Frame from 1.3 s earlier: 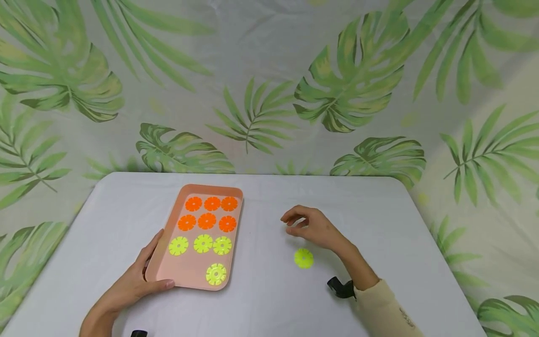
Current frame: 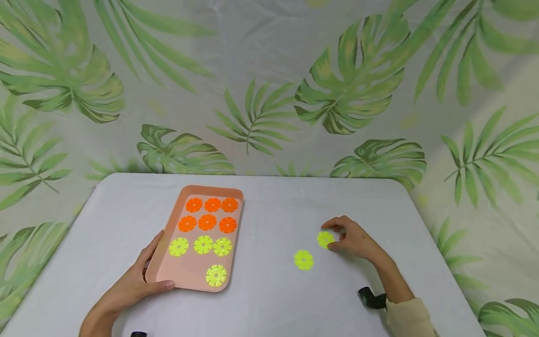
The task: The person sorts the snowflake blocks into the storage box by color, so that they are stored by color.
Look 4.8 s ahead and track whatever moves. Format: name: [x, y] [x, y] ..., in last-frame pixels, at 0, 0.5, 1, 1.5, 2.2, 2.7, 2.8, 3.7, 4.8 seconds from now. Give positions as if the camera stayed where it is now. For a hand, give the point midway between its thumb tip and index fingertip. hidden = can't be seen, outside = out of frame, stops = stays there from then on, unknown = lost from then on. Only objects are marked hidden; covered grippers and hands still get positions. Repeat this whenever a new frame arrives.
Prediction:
yellow-green snowflake block: [325, 240] [325, 239] [318, 236] [307, 237] [287, 233] [270, 235] [266, 236] [237, 242] [204, 252]
right hand: [328, 237] [327, 237] [322, 232] [312, 233] [291, 230] [274, 232] [271, 233] [242, 237] [212, 248]

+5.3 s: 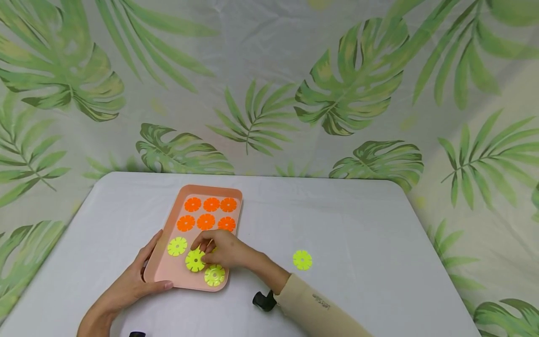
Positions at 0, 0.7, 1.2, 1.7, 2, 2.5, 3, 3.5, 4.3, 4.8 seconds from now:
yellow-green snowflake block: [195, 260] [192, 268] [190, 275] stops
right hand: [203, 255] [198, 262] [198, 261] [215, 245] [228, 238] [247, 237] [265, 238] [274, 243] [290, 253] [295, 254]

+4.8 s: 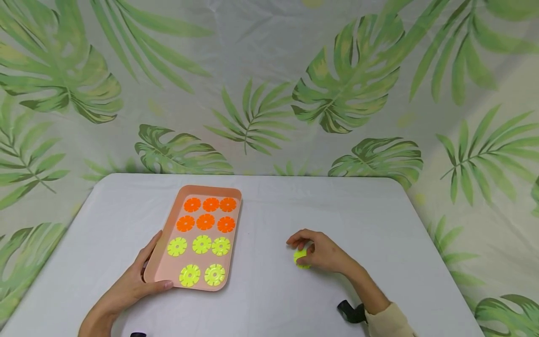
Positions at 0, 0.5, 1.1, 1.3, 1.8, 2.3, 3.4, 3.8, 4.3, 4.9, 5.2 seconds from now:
yellow-green snowflake block: [302, 258] [302, 258] [302, 258] [302, 257] [301, 254] [296, 250] [265, 239] [254, 239] [241, 240] [224, 239] [214, 242]
right hand: [295, 252] [302, 253] [302, 254] [304, 256] [304, 255] [297, 249] [269, 237] [258, 236] [246, 236] [230, 236] [219, 238]

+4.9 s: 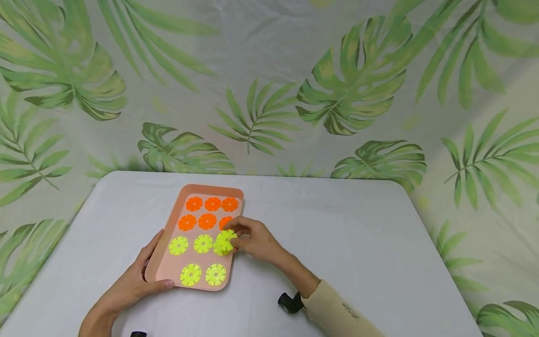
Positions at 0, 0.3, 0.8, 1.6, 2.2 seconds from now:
yellow-green snowflake block: [227, 240] [216, 242] [197, 247] [174, 262] [176, 265]
right hand: [231, 236] [221, 238] [202, 246] [183, 257] [184, 260]

